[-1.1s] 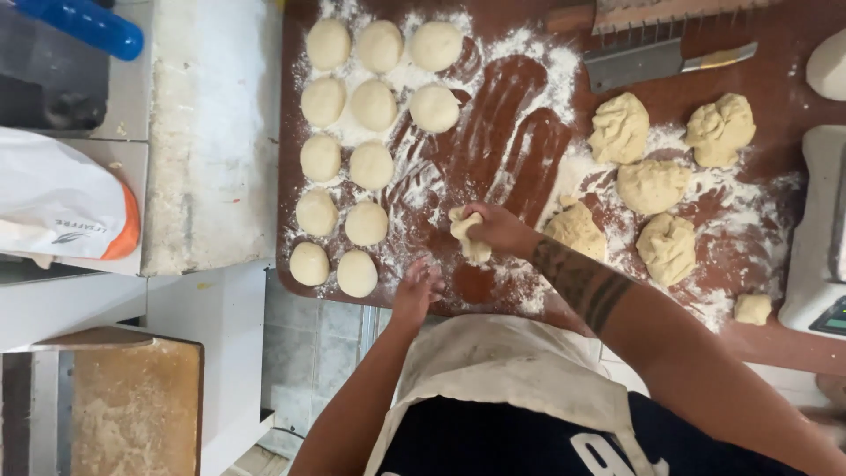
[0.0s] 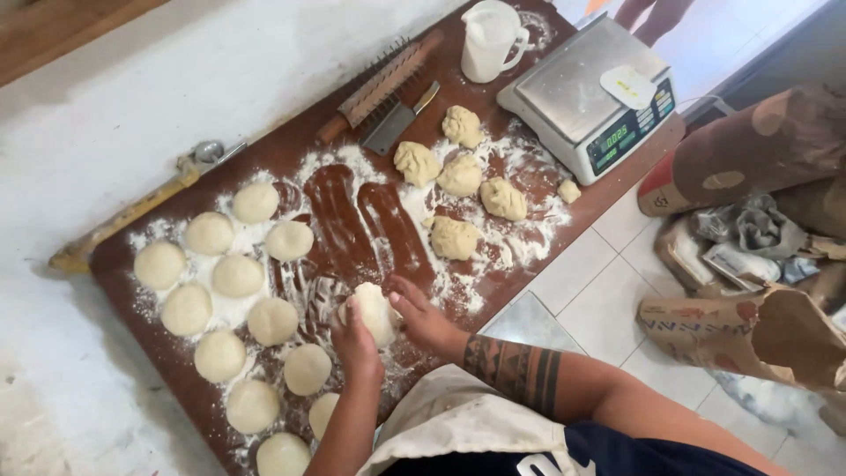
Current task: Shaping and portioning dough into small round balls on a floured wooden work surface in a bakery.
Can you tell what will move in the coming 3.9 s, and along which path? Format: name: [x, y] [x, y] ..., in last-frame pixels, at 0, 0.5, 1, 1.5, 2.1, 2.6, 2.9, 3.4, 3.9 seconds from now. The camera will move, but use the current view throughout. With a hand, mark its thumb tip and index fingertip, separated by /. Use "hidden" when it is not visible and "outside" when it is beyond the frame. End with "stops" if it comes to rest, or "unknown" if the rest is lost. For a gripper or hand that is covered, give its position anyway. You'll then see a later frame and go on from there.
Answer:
pale dough ball: [374, 315] [386, 306] [398, 290] [382, 302] [406, 311] [396, 302] [391, 314] [418, 316] [396, 297]
left hand: [358, 299]/[358, 303] [363, 282]/[378, 290] [347, 287]/[346, 289] [355, 281]/[367, 291] [372, 294]/[368, 291] [362, 281]/[348, 276] [369, 292]/[385, 300] [376, 291]/[374, 290] [369, 302]/[365, 294]
right hand: [386, 299]/[382, 278] [386, 300]/[385, 278] [398, 290]/[394, 282] [392, 265]/[388, 268] [388, 278]/[390, 301] [396, 312]/[391, 303] [388, 269]/[385, 293] [399, 296]/[406, 308] [395, 304]/[399, 287]

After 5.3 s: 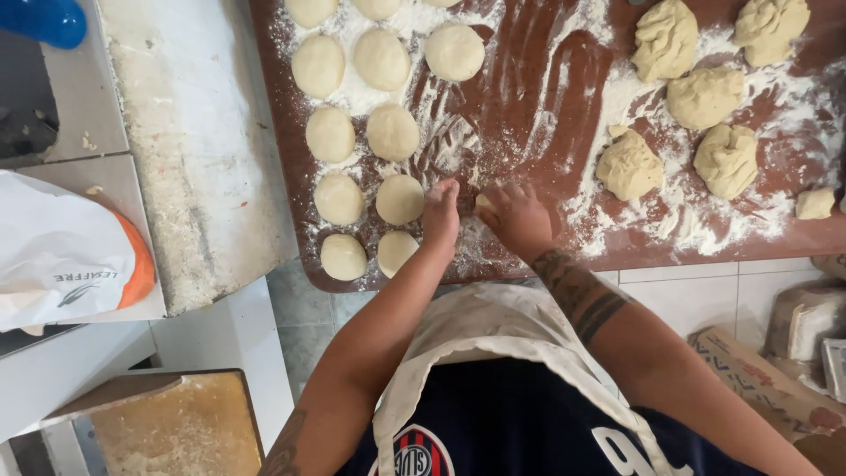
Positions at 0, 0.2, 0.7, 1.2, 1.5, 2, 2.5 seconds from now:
pale dough ball: [489, 206] [473, 215] [478, 218] [484, 222] [491, 218] [486, 223] [475, 216]
left hand: [460, 180]/[458, 179] [445, 191]/[459, 193] [439, 186]/[464, 185] [458, 175]/[476, 175] [450, 178]/[477, 171] [456, 188]/[471, 183] [449, 189]/[483, 187]
right hand: [477, 212]/[491, 193] [464, 235]/[471, 218] [461, 224]/[467, 219] [478, 207]/[484, 196] [481, 202]/[498, 201] [471, 221]/[487, 215] [466, 220]/[476, 207]

